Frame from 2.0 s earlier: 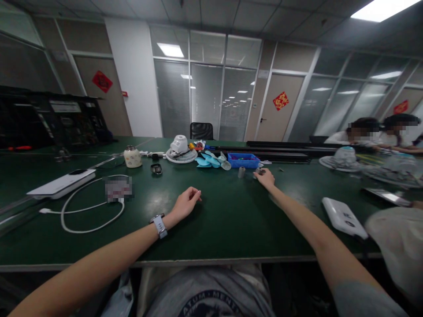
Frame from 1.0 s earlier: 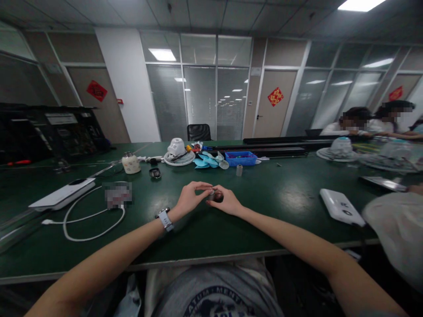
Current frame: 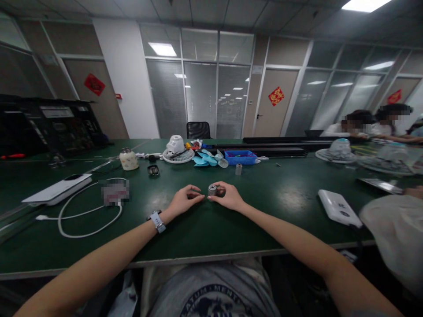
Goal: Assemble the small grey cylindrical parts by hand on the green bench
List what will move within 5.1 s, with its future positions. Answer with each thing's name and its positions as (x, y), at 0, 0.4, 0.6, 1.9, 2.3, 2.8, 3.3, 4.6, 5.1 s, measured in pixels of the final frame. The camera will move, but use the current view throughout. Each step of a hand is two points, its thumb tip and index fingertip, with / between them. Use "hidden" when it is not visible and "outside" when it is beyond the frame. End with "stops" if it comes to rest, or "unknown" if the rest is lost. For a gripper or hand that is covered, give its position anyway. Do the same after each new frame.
grey metal cylinder: (212, 190) (258, 166) (256, 165) (253, 169) stops
grey metal cylinder: (239, 169) (239, 169) (239, 169) (239, 169) (239, 169) (239, 169) (239, 169) (211, 194) (210, 192)
small dark insert pin: hidden (199, 201) (199, 201) (208, 190) (256, 161) (254, 163) hidden hidden hidden
left hand: (203, 196)/(200, 192) (197, 188)/(196, 199) (194, 190)/(198, 196) (194, 188)/(196, 196) (195, 189)/(196, 198) (195, 189)/(194, 199) (196, 189)/(196, 199) (207, 191)/(208, 185) (210, 186)/(208, 181)
right hand: (210, 196)/(212, 185) (254, 169)/(258, 163) (252, 169)/(255, 164) (211, 190)/(209, 188) (257, 161)/(258, 161) (256, 164)/(257, 164) (255, 164)/(258, 162) (209, 196)/(215, 193) (206, 200)/(215, 197)

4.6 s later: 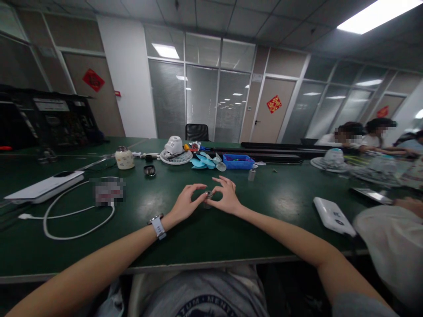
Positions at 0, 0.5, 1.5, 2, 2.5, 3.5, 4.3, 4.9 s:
grey metal cylinder: (252, 175) (252, 175) (252, 175) (252, 175) (252, 174) (251, 173) (210, 197) (210, 198)
grey metal cylinder: (208, 197) (208, 195) (239, 172) stops
small dark insert pin: hidden hidden hidden (196, 205) (237, 163) hidden hidden hidden
left hand: (205, 195)/(206, 188) (209, 189)/(207, 184) (191, 193)/(197, 195) (187, 193)/(192, 197) (188, 193)/(193, 199) (189, 196)/(186, 205) (207, 195)/(208, 190) (203, 189)/(195, 184)
right hand: (207, 200)/(213, 196) (204, 204)/(213, 200) (238, 169)/(243, 169) (197, 209)/(194, 204) (237, 161)/(238, 162) (244, 171)/(249, 163) (206, 205)/(207, 181) (207, 206)/(204, 193)

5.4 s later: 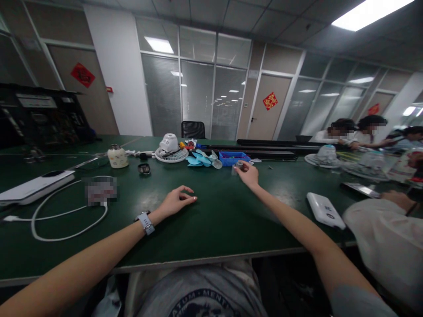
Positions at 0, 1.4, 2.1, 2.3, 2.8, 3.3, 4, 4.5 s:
grey metal cylinder: (241, 166) (248, 170) stops
grey metal cylinder: (234, 170) (234, 170) (234, 170) (234, 170) (234, 170) (234, 168) (205, 186) (202, 190)
small dark insert pin: hidden (188, 202) (248, 162) (248, 163) (248, 163) hidden hidden hidden
left hand: (196, 198)/(193, 193) (180, 189)/(184, 190) (182, 190)/(186, 191) (182, 190)/(186, 191) (183, 191)/(187, 192) (183, 190)/(187, 192) (199, 191)/(197, 181) (204, 187)/(200, 180)
right hand: (234, 169)/(237, 164) (195, 202)/(187, 201) (251, 163)/(247, 161) (249, 163)/(246, 162) (249, 164)/(246, 163) (231, 167)/(235, 164) (204, 188)/(205, 172) (200, 196)/(199, 180)

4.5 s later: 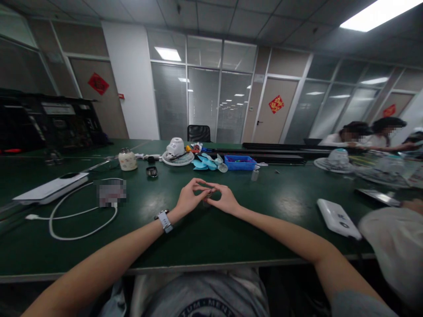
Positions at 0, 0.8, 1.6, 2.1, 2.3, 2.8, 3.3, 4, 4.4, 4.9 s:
grey metal cylinder: (254, 175) (254, 175) (254, 175) (254, 175) (254, 175) hidden hidden hidden (256, 176) (209, 200)
grey metal cylinder: (208, 194) (227, 174) (241, 174) stops
small dark insert pin: hidden hidden (198, 203) (207, 179) (231, 161) (241, 165) (241, 165) hidden hidden hidden
left hand: (210, 191)/(206, 184) (200, 204)/(198, 194) (189, 187)/(188, 189) (189, 188)/(188, 190) (190, 188)/(188, 190) (190, 189)/(189, 191) (190, 189)/(189, 191) (191, 190)/(190, 191) (192, 190)/(191, 192) (206, 198)/(203, 188)
right hand: (206, 200)/(205, 184) (224, 175)/(227, 166) (204, 192)/(199, 185) (213, 181)/(206, 179) (234, 165)/(230, 161) (242, 166)/(239, 162) (241, 167)/(238, 163) (246, 169)/(250, 163) (250, 177)/(255, 172) (206, 210)/(207, 195)

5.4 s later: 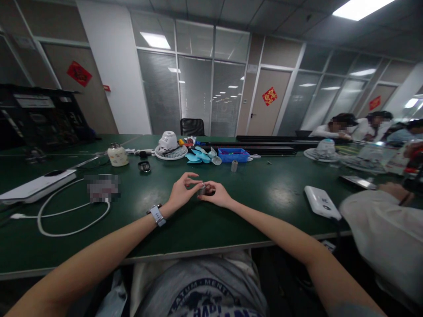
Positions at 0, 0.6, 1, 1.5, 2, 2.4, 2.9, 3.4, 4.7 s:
grey metal cylinder: (202, 190) (208, 188) (251, 167) stops
small dark insert pin: hidden hidden hidden (194, 196) (232, 160) (249, 159) (248, 160) (248, 161) hidden
left hand: (202, 185)/(198, 177) (193, 188)/(186, 183) (196, 195)/(194, 187) (181, 183)/(183, 181) (183, 184)/(184, 183) (185, 185)/(185, 184) (185, 185)/(186, 184) (186, 186)/(187, 185) (192, 185)/(190, 182)
right hand: (199, 199)/(200, 188) (205, 194)/(207, 183) (247, 169)/(251, 164) (207, 185)/(204, 178) (233, 163)/(229, 161) (249, 161)/(249, 160) (250, 161)/(249, 161) (248, 162)/(247, 163) (224, 168)/(226, 165)

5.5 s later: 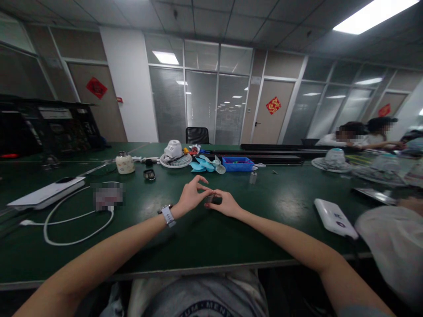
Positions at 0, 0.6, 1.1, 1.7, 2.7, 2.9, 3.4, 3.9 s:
grey metal cylinder: (210, 199) (225, 181) (236, 175) stops
small dark insert pin: hidden hidden hidden (187, 206) (235, 168) (234, 167) hidden hidden
left hand: (212, 191)/(207, 183) (194, 206)/(192, 198) (194, 205)/(192, 197) (185, 191)/(183, 193) (185, 192)/(183, 194) (185, 193)/(183, 194) (186, 194)/(184, 195) (188, 196)/(186, 196)
right hand: (206, 207)/(207, 197) (222, 183)/(224, 178) (232, 176)/(238, 170) (189, 209)/(183, 207) (235, 168)/(235, 167) (235, 167)/(235, 166) (239, 170)/(242, 166) (247, 178)/(246, 172)

